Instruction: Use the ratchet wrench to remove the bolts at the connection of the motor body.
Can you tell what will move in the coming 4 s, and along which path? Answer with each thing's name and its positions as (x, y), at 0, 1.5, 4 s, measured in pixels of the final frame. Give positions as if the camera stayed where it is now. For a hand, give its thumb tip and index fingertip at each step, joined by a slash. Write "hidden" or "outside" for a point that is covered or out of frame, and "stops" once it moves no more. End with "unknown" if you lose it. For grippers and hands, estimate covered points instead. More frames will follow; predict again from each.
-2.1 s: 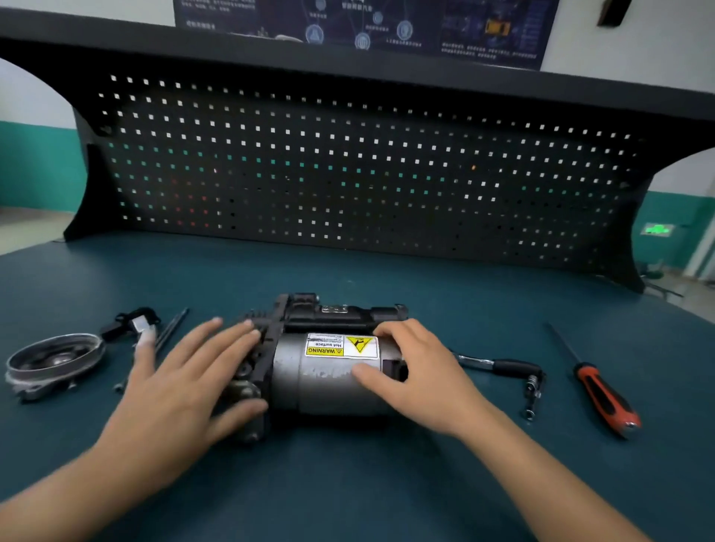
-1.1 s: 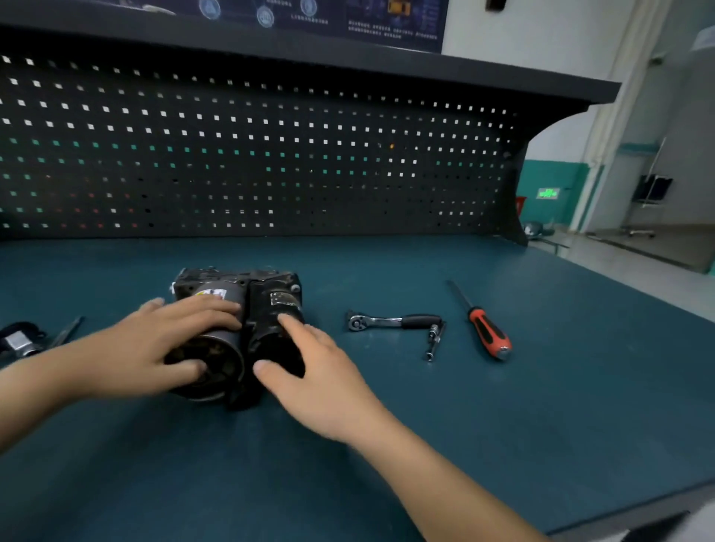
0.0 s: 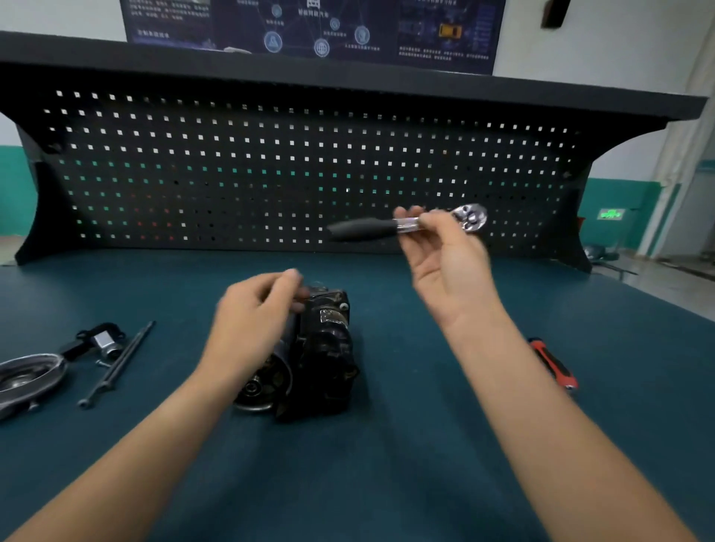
silver and black motor assembly: (299, 352) (299, 352) (261, 356)
ratchet wrench with black handle: (407, 225) (266, 292) (317, 288)
left hand: (293, 266)/(306, 281) (222, 223)/(248, 260) (333, 208)/(336, 237)
right hand: (410, 220)/(421, 216) (308, 350)/(301, 330) (304, 372)/(315, 305)

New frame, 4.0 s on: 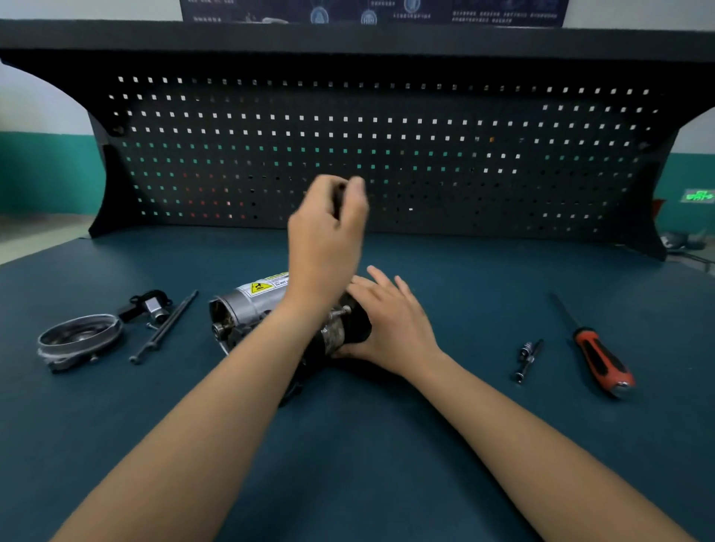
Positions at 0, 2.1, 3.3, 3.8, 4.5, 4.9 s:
ratchet wrench with black handle: (333, 257) (361, 289) (297, 258) (317, 262) (282, 269) (351, 280)
left hand: (357, 176)/(359, 206) (410, 232)/(395, 253) (294, 186)/(290, 209) (335, 182)/(328, 205) (272, 216)/(279, 249) (393, 270)/(375, 253)
right hand: (330, 346)/(343, 281) (332, 347)/(349, 291) (329, 349)/(344, 291) (328, 351)/(342, 291) (327, 350)/(343, 291) (336, 349)/(355, 289)

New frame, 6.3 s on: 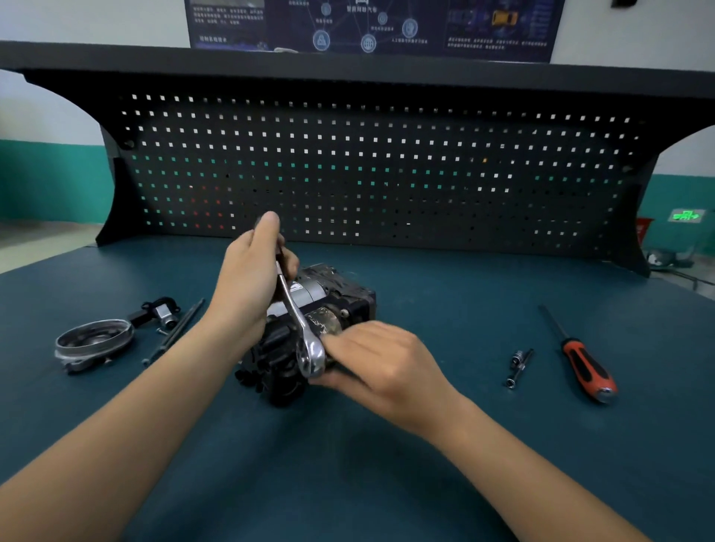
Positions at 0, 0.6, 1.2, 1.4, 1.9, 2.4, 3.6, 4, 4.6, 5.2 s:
ratchet wrench with black handle: (286, 295) (265, 351) (244, 375) (247, 377) (191, 374) (252, 391) (264, 404) (263, 405) (324, 389) (329, 368)
chrome extension bar: (520, 369) (520, 369) (520, 369) (520, 369) (520, 369) hidden (482, 357) (481, 347) (432, 354) (421, 366)
small chrome bit socket: hidden hidden hidden hidden (404, 354) (452, 366) (468, 402) (468, 402) hidden hidden
left hand: (279, 214)/(288, 245) (307, 496)/(340, 395) (320, 440)/(333, 378) (332, 435)/(336, 383) (273, 386)/(281, 382) (315, 424)/(323, 402) (317, 446)/(334, 426) (315, 449)/(332, 434) (381, 445)/(383, 429) (400, 430)/(398, 410)
right hand: (310, 362)/(322, 342) (326, 410)/(325, 400) (341, 372)/(339, 369) (345, 372)/(342, 370) (411, 346)/(419, 347) (473, 344)/(481, 348) (471, 361)/(470, 368) (464, 360)/(461, 361) (415, 354)/(419, 355) (409, 371)/(409, 372)

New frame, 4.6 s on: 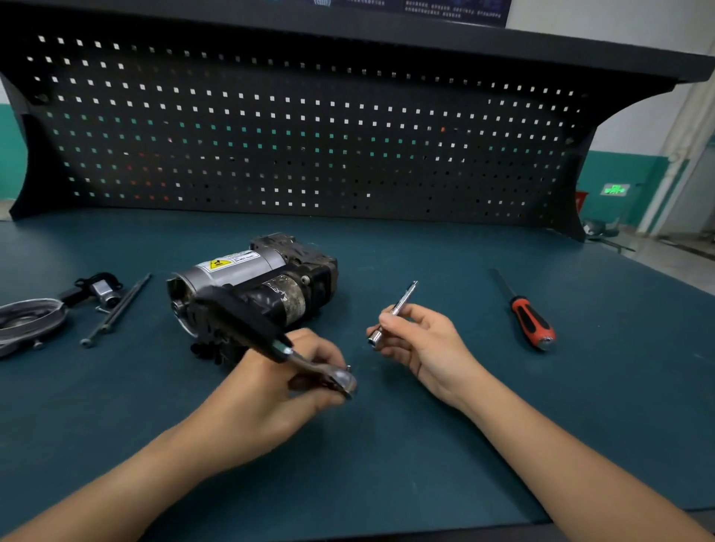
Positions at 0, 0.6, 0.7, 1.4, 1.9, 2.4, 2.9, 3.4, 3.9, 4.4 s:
ratchet wrench with black handle: (286, 352) (291, 331) (290, 329) (307, 331) (297, 293) (269, 295) (241, 291) (226, 289) (225, 287) (219, 275)
chrome extension bar: (393, 313) (391, 323) (390, 323) (383, 326) (390, 316) (352, 359) (318, 351) (305, 345) (304, 351) (294, 331)
small chrome bit socket: hidden hidden hidden hidden hidden (410, 339) (377, 343) (377, 336) (377, 342) (374, 314)
left hand: (345, 400)/(347, 385) (363, 385)/(362, 367) (362, 383)/(360, 365) (370, 387)/(369, 364) (341, 357)/(333, 314) (285, 309)/(287, 323) (257, 307)/(262, 317) (244, 304)/(252, 308) (244, 312)/(254, 314) (244, 299)/(254, 302)
right hand: (377, 316)/(381, 316) (371, 330)/(371, 332) (370, 331)/(370, 335) (365, 338)/(369, 341) (358, 320)/(369, 320) (422, 319)/(434, 336) (379, 349)/(367, 347) (372, 344)/(366, 340) (383, 345)/(373, 348) (394, 299)/(392, 294)

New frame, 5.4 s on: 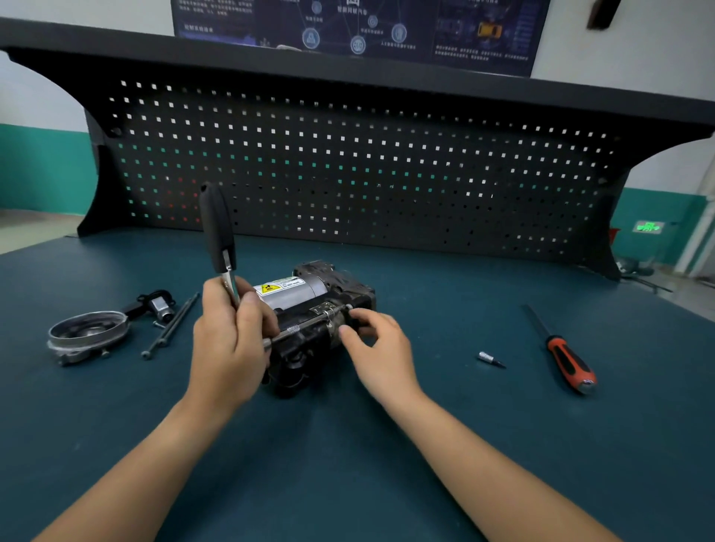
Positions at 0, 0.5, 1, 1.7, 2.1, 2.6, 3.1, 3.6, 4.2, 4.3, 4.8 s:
ratchet wrench with black handle: (229, 279) (237, 284) (233, 292) (238, 290) (295, 384) (218, 294) (285, 374) (205, 306) (282, 369) (284, 368) (217, 300)
chrome extension bar: (299, 327) (303, 330) (302, 334) (304, 330) (313, 341) (301, 337) (311, 334) (300, 336) (316, 333) (321, 333) (297, 338)
small chrome bit socket: (489, 359) (489, 359) (489, 333) stops
left hand: (250, 293)/(260, 298) (255, 307)/(266, 305) (251, 310)/(261, 303) (255, 303)/(274, 305) (302, 358)/(300, 361) (218, 289)/(251, 311) (300, 353)/(303, 344) (219, 298)/(235, 295) (307, 359)/(305, 329) (314, 374)/(300, 330) (225, 287)/(214, 259)
right hand: (341, 325)/(350, 302) (410, 347)/(414, 311) (490, 329)/(503, 345) (366, 315)/(341, 292) (343, 308)/(335, 296) (354, 295)/(335, 303) (359, 302)/(344, 294) (358, 301)/(343, 293) (308, 313)/(332, 346) (316, 313)/(337, 342) (317, 307)/(329, 344)

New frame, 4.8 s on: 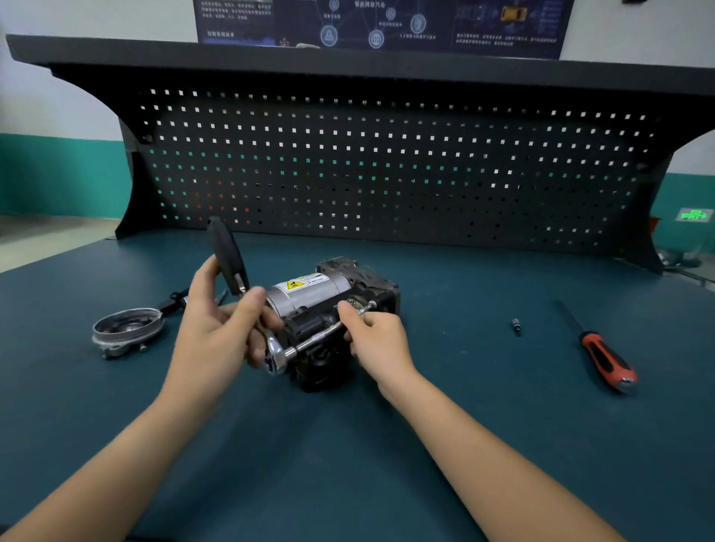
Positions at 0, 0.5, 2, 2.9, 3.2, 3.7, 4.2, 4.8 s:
ratchet wrench with black handle: (245, 296) (307, 344) (233, 329) (234, 322) (278, 323) (232, 325) (262, 316) (230, 324)
left hand: (252, 284)/(241, 257) (308, 350)/(336, 309) (238, 300)/(241, 306) (234, 295)/(240, 305) (296, 336)/(306, 338) (236, 302)/(244, 312) (290, 333)/(284, 333) (234, 299)/(242, 310)
right hand: (341, 304)/(353, 339) (343, 301)/(353, 340) (298, 383)/(333, 290) (292, 388)/(327, 298) (298, 383)/(324, 298) (292, 369)/(317, 291) (346, 318)/(346, 311) (359, 319)/(354, 300)

